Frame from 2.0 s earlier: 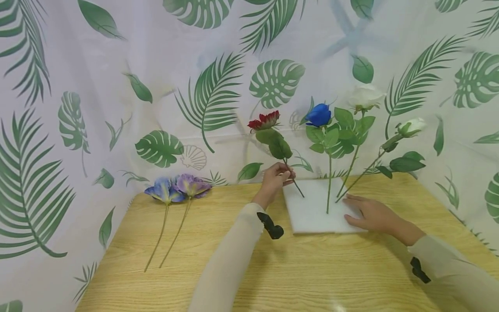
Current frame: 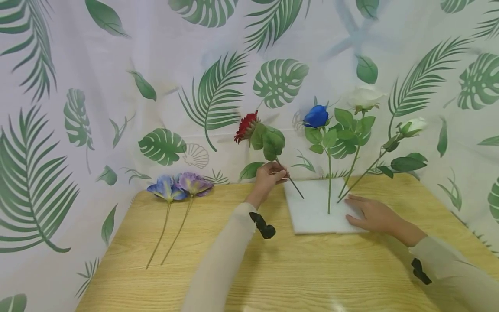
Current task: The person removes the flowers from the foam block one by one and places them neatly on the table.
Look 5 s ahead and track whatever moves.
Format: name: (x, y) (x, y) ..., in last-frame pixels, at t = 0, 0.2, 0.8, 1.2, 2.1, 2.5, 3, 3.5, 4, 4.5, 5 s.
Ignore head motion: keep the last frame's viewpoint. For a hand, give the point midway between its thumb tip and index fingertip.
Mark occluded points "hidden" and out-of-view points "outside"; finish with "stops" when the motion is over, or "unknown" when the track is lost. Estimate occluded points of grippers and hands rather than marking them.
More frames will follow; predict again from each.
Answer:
red flower: (272, 152) (271, 153) (270, 152) (269, 158) (234, 172) (219, 180) (214, 189) (206, 194) (206, 200) (203, 202) (201, 207)
left hand: (290, 169) (287, 170) (279, 173) (273, 179) (240, 192) (227, 198) (221, 206) (214, 208) (214, 213) (212, 214) (210, 216)

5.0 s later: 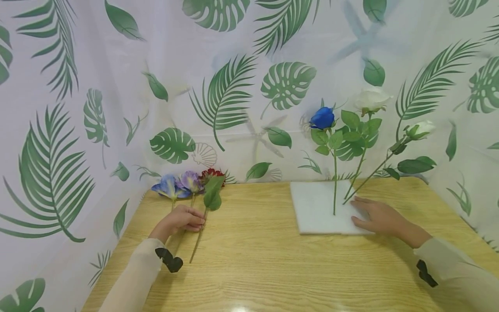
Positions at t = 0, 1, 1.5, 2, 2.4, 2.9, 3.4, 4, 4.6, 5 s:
left hand: (217, 214) (216, 214) (217, 214) (217, 214) (215, 211) (228, 197) (270, 186) (308, 180) (325, 177) (331, 181)

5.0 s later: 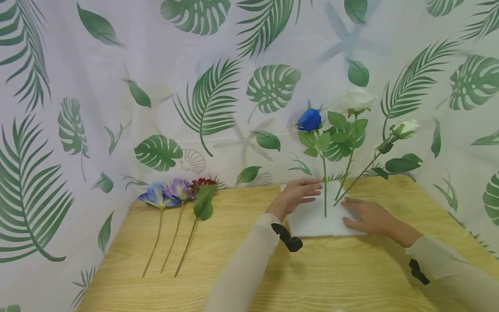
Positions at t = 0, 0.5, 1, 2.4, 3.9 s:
blue rose: (324, 157) (324, 157) (323, 158) (317, 158) (307, 161)
left hand: (321, 182) (326, 189) (328, 190) (326, 191) (324, 191)

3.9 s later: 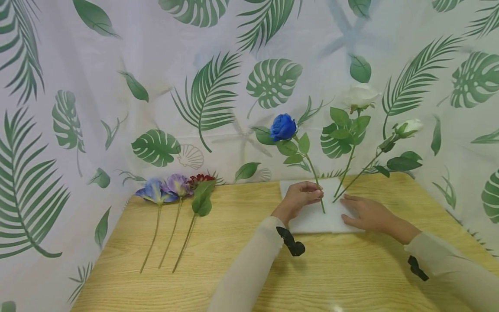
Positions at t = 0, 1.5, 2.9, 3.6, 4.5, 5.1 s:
blue rose: (307, 158) (301, 150) (274, 150) (244, 165) (228, 192) (225, 203)
left hand: (323, 189) (314, 185) (276, 187) (247, 195) (228, 214) (226, 222)

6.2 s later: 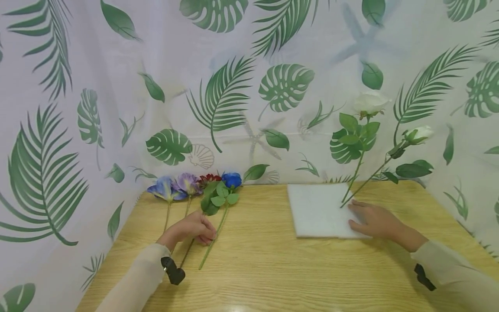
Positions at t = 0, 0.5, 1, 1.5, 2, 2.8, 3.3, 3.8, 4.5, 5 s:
blue rose: (225, 214) (227, 215) (229, 217) (231, 218) (232, 217) (239, 204) stops
left hand: (227, 229) (226, 229) (226, 229) (227, 229) (228, 229) (228, 228) (232, 216) (272, 200) (343, 186) (362, 182)

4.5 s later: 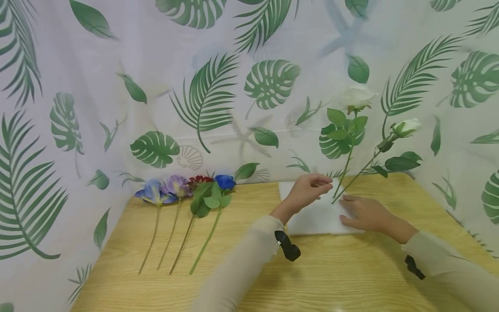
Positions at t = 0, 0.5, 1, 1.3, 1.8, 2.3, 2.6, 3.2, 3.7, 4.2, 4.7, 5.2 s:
small white rose with dark leaves: (377, 153) (377, 153) (377, 153) (377, 154) (384, 163) (370, 160) (348, 152) (328, 150) (322, 147) (315, 145) (304, 147) (285, 147)
left hand: (333, 182) (352, 177) (350, 177) (353, 177) (354, 182) (350, 183) (342, 179) (332, 177) (327, 172) (319, 170) (305, 173) (287, 175)

